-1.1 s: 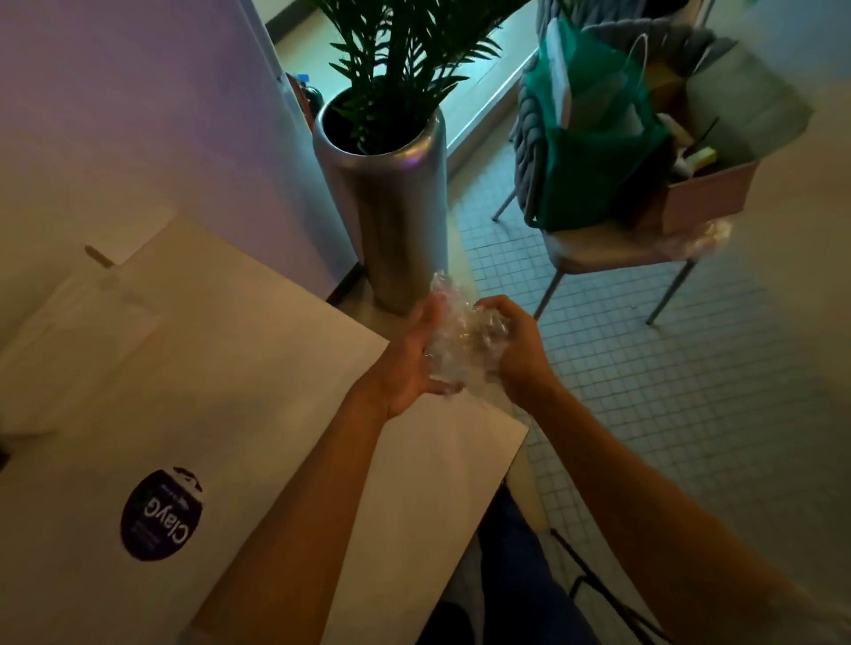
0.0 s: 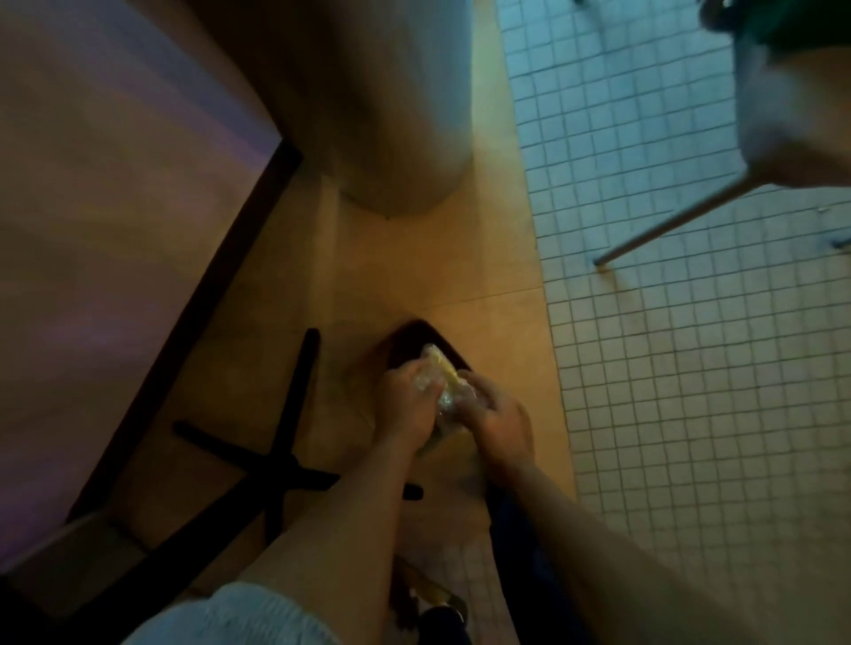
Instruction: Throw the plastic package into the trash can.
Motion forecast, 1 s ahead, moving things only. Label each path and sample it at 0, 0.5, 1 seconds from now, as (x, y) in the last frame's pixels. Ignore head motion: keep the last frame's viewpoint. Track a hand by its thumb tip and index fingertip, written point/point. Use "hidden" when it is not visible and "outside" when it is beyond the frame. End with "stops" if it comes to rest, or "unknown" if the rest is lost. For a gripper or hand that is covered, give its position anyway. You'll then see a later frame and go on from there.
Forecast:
crumpled clear plastic package: (445, 386) (418, 372) (404, 369)
left hand: (440, 379)/(433, 359) (407, 386)/(383, 376) (409, 360)/(413, 381)
right hand: (455, 395)/(457, 375) (424, 388)/(422, 383) (410, 376)/(424, 345)

